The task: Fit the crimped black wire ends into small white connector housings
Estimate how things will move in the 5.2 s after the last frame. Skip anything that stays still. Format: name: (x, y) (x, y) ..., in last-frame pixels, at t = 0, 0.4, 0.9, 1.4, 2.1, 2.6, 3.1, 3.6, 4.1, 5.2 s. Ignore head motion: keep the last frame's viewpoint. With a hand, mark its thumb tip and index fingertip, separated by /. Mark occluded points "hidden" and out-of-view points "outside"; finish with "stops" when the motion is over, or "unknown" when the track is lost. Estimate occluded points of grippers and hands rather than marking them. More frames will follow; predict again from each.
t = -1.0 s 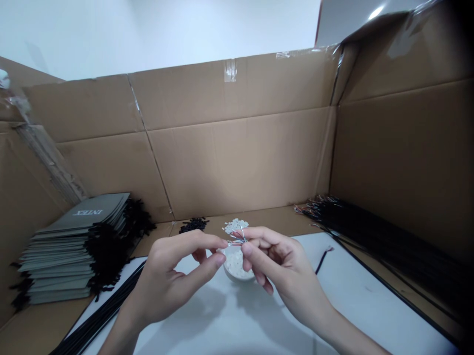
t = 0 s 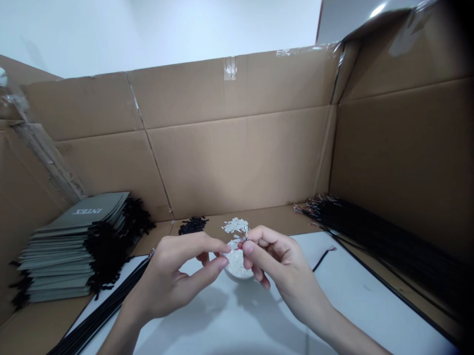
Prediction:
black cable with crimped wire ends: (262, 270) (265, 274) (261, 261) (267, 245) (257, 287) (260, 287) (256, 285) (252, 282) (267, 271) (271, 272)
small white connector housing: (225, 255) (229, 252) (226, 239) (223, 228) (234, 244) (236, 251) (238, 253) (237, 253) (238, 258) (237, 253)
left hand: (220, 258)/(231, 259) (223, 251)/(226, 259) (222, 258)/(231, 263) (221, 228)/(226, 220) (235, 240)/(238, 243) (239, 257)/(231, 252) (240, 257)/(238, 252) (239, 255)/(239, 252) (241, 255)/(240, 259) (233, 257)/(242, 235)
right hand: (241, 237)/(245, 257) (242, 240)/(241, 256) (237, 241)/(246, 264) (248, 241)/(256, 258) (272, 289)/(242, 271) (275, 285)/(243, 268) (272, 285)/(241, 270) (268, 283)/(240, 270) (254, 260)/(245, 270) (243, 241)/(247, 259)

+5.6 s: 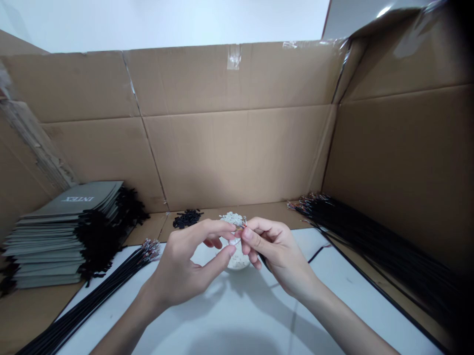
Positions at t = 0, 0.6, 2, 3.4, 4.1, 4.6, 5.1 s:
black cable with crimped wire ends: (264, 261) (260, 257) (258, 262) (254, 253) (255, 240) (257, 250) (256, 251)
left hand: (227, 248)/(236, 235) (226, 242)/(235, 220) (222, 248)/(238, 240) (228, 237)/(233, 242) (235, 235)/(238, 244) (236, 236)/(237, 239) (237, 236)/(239, 239)
right hand: (240, 229)/(241, 248) (241, 225)/(242, 254) (236, 228)/(245, 259) (240, 224)/(240, 244) (242, 231)/(243, 239) (241, 244)/(245, 248) (241, 245)/(246, 251)

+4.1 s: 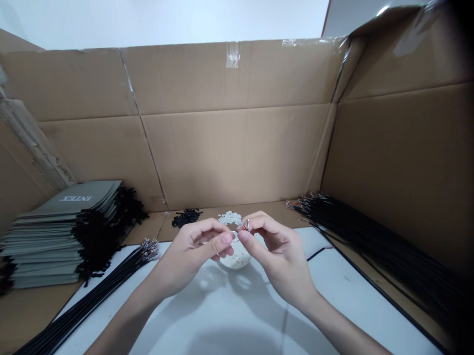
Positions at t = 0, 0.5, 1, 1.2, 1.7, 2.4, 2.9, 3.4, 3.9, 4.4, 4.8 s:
black cable with crimped wire ends: (253, 239) (255, 249) (254, 250) (250, 251) (249, 252) (254, 250) (258, 259) (258, 259) (257, 264) (252, 269) (250, 266)
small white connector housing: (233, 236) (233, 239) (233, 239) (230, 238) (230, 238) (228, 238) (228, 237) (229, 236) (226, 236) (223, 239) (221, 242)
left hand: (234, 234)/(237, 243) (234, 235)/(235, 238) (235, 236)/(237, 238) (233, 238)/(233, 236) (233, 240)/(234, 239) (229, 236)/(230, 227) (228, 239)/(236, 226) (227, 238)/(229, 228) (223, 235)/(230, 223) (227, 238)/(229, 231) (225, 230)/(227, 232)
right hand: (240, 230)/(241, 238) (239, 243)/(244, 247) (240, 244)/(244, 250) (236, 246)/(239, 252) (234, 246)/(233, 254) (236, 239)/(239, 248) (239, 228)/(239, 240) (239, 229)/(240, 243) (235, 232)/(236, 250) (228, 238)/(226, 256) (232, 235)/(229, 238)

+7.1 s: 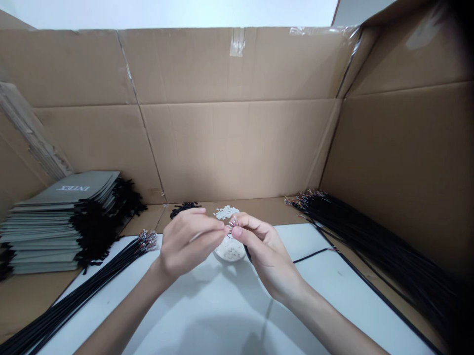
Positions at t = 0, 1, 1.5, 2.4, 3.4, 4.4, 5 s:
black cable with crimped wire ends: (248, 254) (257, 262) (257, 264) (252, 264) (249, 260) (247, 266) (251, 266)
small white connector housing: (226, 230) (233, 231) (235, 231) (230, 231) (229, 234) (226, 234) (228, 239)
left hand: (218, 232)/(227, 237) (232, 229)/(220, 220) (232, 231)/(221, 221) (233, 230)/(207, 227) (231, 229)/(217, 226) (223, 233)/(228, 244) (219, 236)/(230, 240)
right hand: (230, 226)/(232, 234) (239, 231)/(244, 239) (241, 234)/(246, 241) (237, 234)/(238, 240) (241, 238)/(244, 243) (229, 239)/(236, 247) (228, 236)/(230, 241)

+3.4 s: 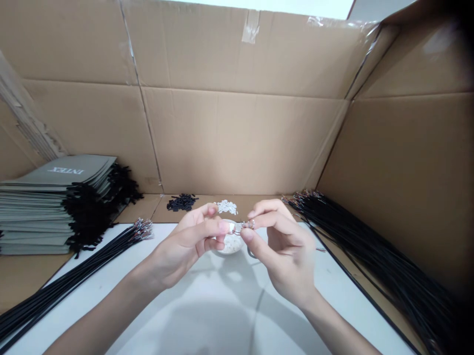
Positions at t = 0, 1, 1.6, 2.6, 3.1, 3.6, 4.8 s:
small white connector housing: (230, 227) (227, 226) (229, 232) (236, 214) (232, 227) (234, 235) (235, 232)
left hand: (233, 222)/(218, 218) (224, 225)/(229, 236) (220, 229)/(232, 233) (219, 214)/(223, 208) (237, 225)/(236, 229) (236, 232)/(232, 233) (238, 228)/(238, 230)
right hand: (243, 231)/(246, 236) (231, 232)/(237, 240) (230, 228)/(231, 234) (242, 218)/(245, 225) (244, 227)/(244, 236) (249, 240)/(244, 250) (251, 229)/(242, 237)

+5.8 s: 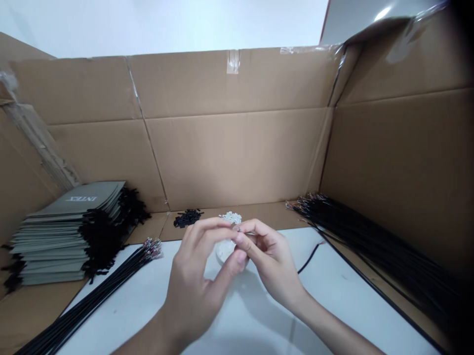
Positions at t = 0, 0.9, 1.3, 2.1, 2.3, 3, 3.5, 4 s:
black cable with crimped wire ends: (252, 256) (256, 259) (255, 258) (258, 259) (258, 258) (257, 261) (261, 265) (260, 259)
small white connector housing: (228, 230) (228, 228) (227, 228) (226, 236) (227, 235) (229, 242) (228, 237) (231, 241)
left hand: (232, 256)/(238, 247) (224, 238)/(237, 245) (224, 236)/(235, 242) (230, 240)/(237, 227) (229, 240)/(240, 230) (229, 246)/(240, 230) (232, 241)/(237, 234) (233, 243)/(239, 234)

